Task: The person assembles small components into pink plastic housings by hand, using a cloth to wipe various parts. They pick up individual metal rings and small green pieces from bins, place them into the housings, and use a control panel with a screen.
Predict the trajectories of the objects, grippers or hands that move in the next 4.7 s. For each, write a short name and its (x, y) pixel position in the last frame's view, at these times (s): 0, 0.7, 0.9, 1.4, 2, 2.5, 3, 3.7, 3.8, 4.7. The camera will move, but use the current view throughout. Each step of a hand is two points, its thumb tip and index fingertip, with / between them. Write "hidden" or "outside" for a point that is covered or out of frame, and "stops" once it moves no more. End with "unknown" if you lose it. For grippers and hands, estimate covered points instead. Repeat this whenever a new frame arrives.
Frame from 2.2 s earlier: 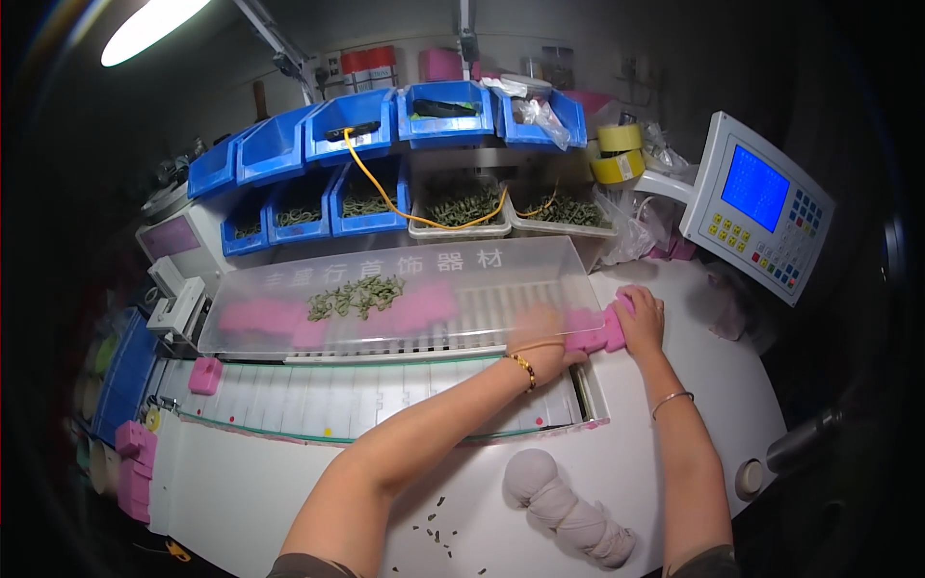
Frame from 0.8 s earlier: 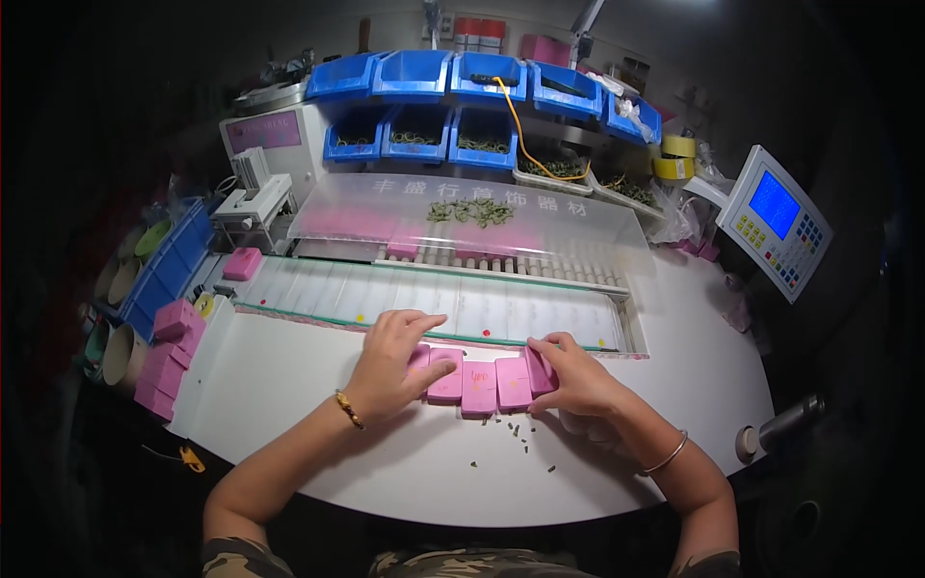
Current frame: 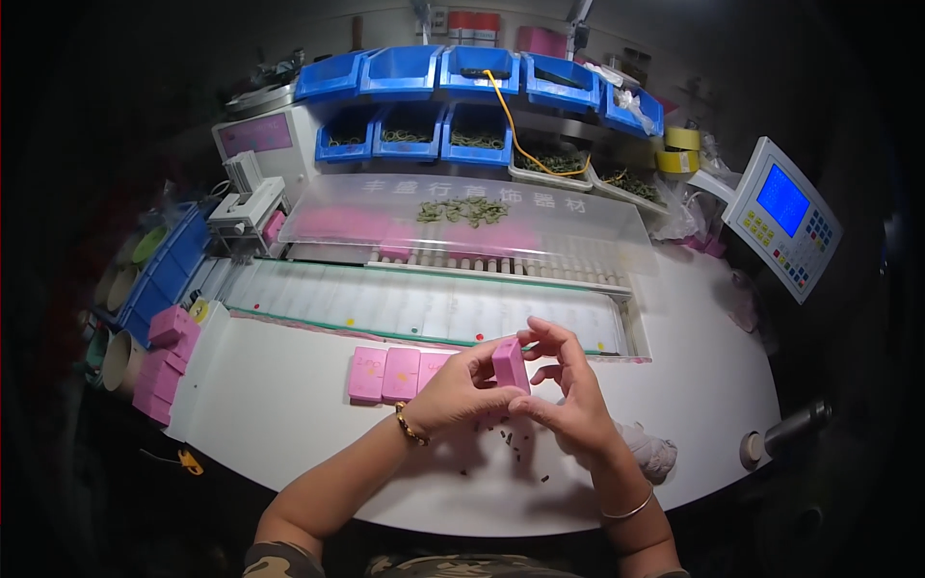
pink rubber mold: (510, 367) (518, 363) (522, 382) (482, 409) (485, 414) (473, 399) (494, 437) (504, 421) stops
green ring with stem: hidden (536, 365) (539, 367) (485, 388) (490, 404) (513, 387) (509, 379) (502, 381) (505, 383) (518, 375)
left hand: (523, 389)/(523, 340) (514, 387)/(498, 324) (539, 411)/(520, 364) (476, 347)/(488, 370) (477, 363)/(479, 365) (455, 333)/(469, 354) (513, 380)/(515, 376) (512, 385)/(510, 377) stops
right hand: (506, 407)/(532, 325) (553, 361)/(556, 320) (551, 362)/(545, 330) (480, 428)/(510, 341) (502, 406)/(506, 362) (525, 392)/(539, 378) (528, 386)/(536, 373) (546, 378)/(542, 403) (542, 375)/(537, 395) (536, 378)/(531, 378)

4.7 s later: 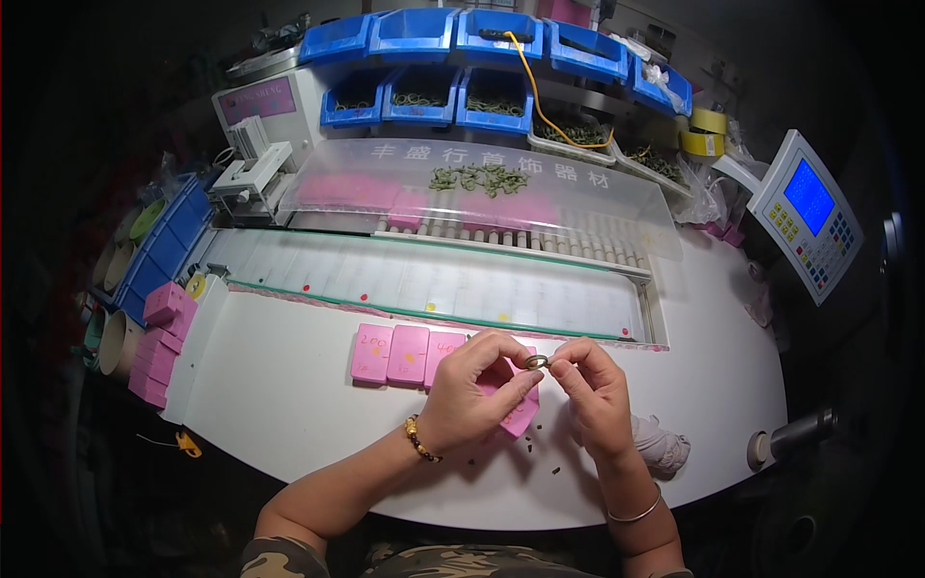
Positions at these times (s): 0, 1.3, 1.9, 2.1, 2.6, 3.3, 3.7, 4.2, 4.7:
pink rubber mold: (517, 410) (512, 412) (382, 196) (450, 262) (534, 370) (498, 382) (511, 396) (525, 408) (502, 380)
grey bundled cloth pouch: (646, 441) (646, 441) (646, 441) (646, 441) (646, 441) (646, 441) (607, 429) (557, 420) (536, 437)
left hand: (534, 377)/(525, 360) (531, 377)/(525, 364) (405, 145)/(408, 167) (484, 198)/(481, 215) (518, 316)/(545, 342) (484, 309)/(509, 341) (502, 332)/(532, 364) (502, 346)/(525, 361) (480, 343)/(507, 353)
right hand: (556, 365)/(550, 365) (547, 374)/(555, 362) (553, 367)/(558, 355) (546, 376)/(558, 355) (532, 397)/(520, 369) (569, 416)/(569, 375) (588, 445)/(586, 373) (545, 430)/(517, 393) (549, 443)/(521, 407)

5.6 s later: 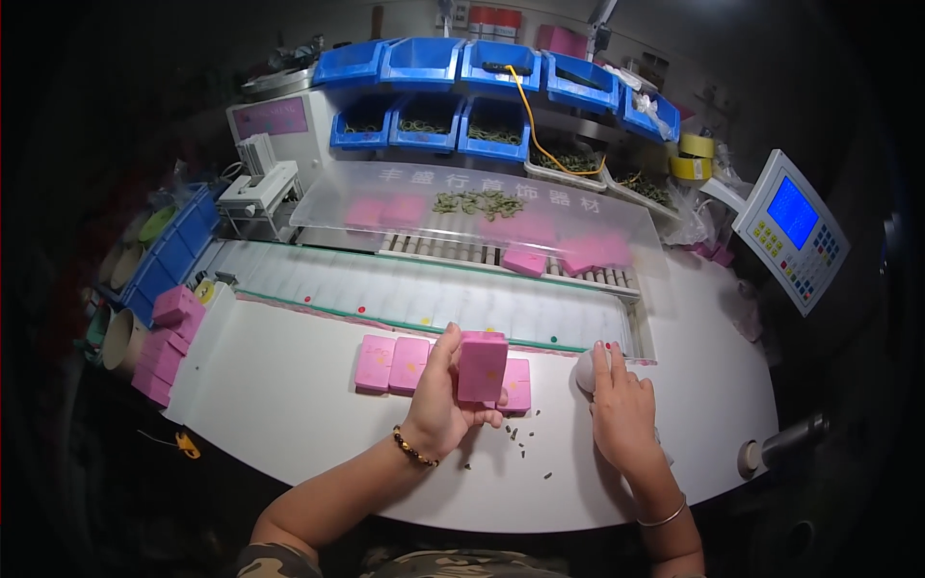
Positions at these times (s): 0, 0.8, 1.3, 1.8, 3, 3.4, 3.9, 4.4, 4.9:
pink rubber mold: (481, 367) (542, 351) (537, 344) (383, 274) (415, 246) stops
pink rubber mold: (516, 386) (516, 386) (516, 386) (516, 386) (531, 367) (527, 363) (524, 364) (526, 363) (520, 354)
grey bundled cloth pouch: (601, 390) (626, 415) stops
left hand: (451, 322)/(494, 349) (507, 368)/(516, 344) (510, 382)/(509, 356) (395, 291)/(372, 276) (489, 367)/(500, 348) (491, 363)/(496, 348) (485, 362)/(495, 350) (523, 412)/(515, 330) (517, 422)/(527, 324)
right hand: (603, 403)/(601, 349) (529, 384)/(540, 360) (547, 368)/(553, 322) (527, 413)/(537, 347) (610, 387)/(636, 306) (754, 296)/(774, 273) (768, 274)/(777, 267) (614, 364)/(632, 298) (521, 409)/(519, 352)

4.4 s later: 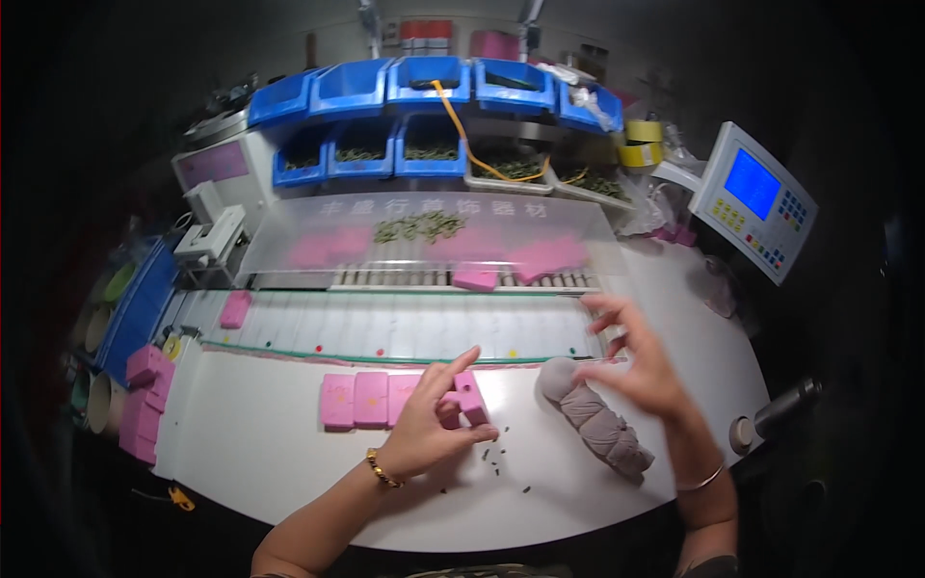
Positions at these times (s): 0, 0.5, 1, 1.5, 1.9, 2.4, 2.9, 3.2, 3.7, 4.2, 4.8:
pink rubber mold: (468, 399) (455, 403) (432, 392) (411, 428) (419, 433) (420, 452) (444, 445) (443, 438) stops
green ring with stem: hidden (475, 412) (442, 367) (433, 413) (437, 432) (480, 393) (469, 402) (467, 399) (469, 395) (472, 385) (477, 384)
left hand: (492, 433)/(474, 352) (485, 447)/(481, 348) (441, 383)/(443, 355) (413, 377)/(426, 394) (417, 383)/(423, 381) (445, 375)/(462, 380) (473, 404)/(470, 401) (467, 403)/(463, 397) (472, 407)/(462, 381) (473, 405)/(463, 388) (467, 400)/(460, 382)
right hand: (579, 374)/(591, 303) (486, 434)/(476, 377) (466, 425)/(472, 395) (443, 442)/(443, 407) (450, 442)/(447, 431) (500, 384)/(507, 376) (486, 393)/(495, 400) (515, 375)/(514, 410) (492, 390)/(493, 397) (494, 387)/(497, 392) (498, 384)/(499, 385)

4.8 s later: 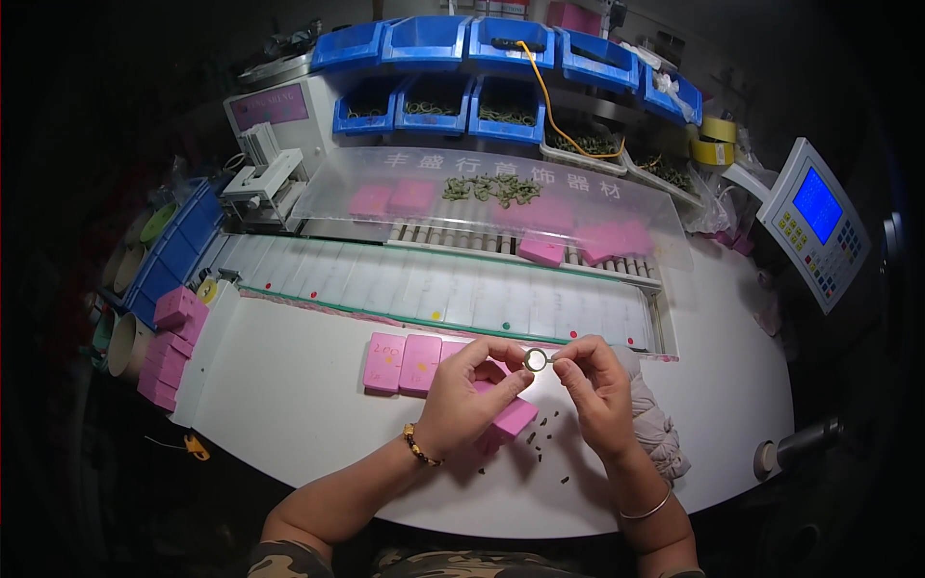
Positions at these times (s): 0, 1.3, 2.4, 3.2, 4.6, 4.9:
pink rubber mold: (507, 416) (495, 401) (528, 374) (515, 414) (468, 388) (455, 402)
grey bundled cloth pouch: (649, 418) (649, 418) (649, 418) (628, 387) (523, 459) (566, 429)
green ring with stem: (536, 360) (515, 355) hidden hidden hidden hidden
left hand: (523, 375)/(519, 356) (510, 366)/(505, 355) (501, 310)/(531, 326) (492, 351)/(527, 369) (429, 362)/(460, 348) (412, 349)/(449, 347)
right hand: (558, 363)/(558, 365) (545, 370)/(545, 358) (538, 386)/(527, 369) (629, 414)/(637, 356) (545, 480)/(503, 453) (588, 455)/(563, 422)

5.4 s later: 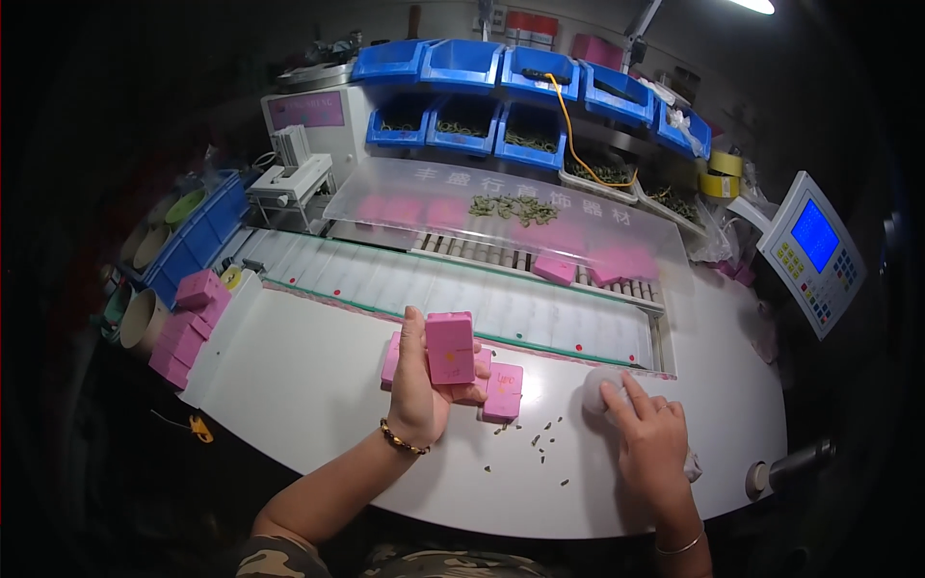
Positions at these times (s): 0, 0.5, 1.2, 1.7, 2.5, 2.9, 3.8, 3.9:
pink rubber mold: (449, 348) (519, 382) (458, 318) (362, 257) (333, 249) stops
pink rubber mold: (503, 392) (503, 392) (503, 392) (508, 385) (537, 376) (539, 349) (500, 398) (498, 398)
green ring with stem: hidden hidden hidden hidden hidden (514, 353) (499, 394) (499, 393)
left hand: (408, 309)/(458, 325) (509, 378)/(513, 355) (466, 340)/(452, 309) (381, 270)/(366, 253) (533, 415)/(552, 338) (528, 377)/(516, 308) (493, 350)/(498, 366) (488, 349)/(494, 355)
right hand: (631, 429)/(612, 387) (534, 404)/(543, 353) (503, 391)/(511, 346) (503, 415)/(513, 346) (527, 406)/(539, 360) (570, 355)/(566, 321) (513, 397)/(519, 375) (514, 400)/(519, 385)

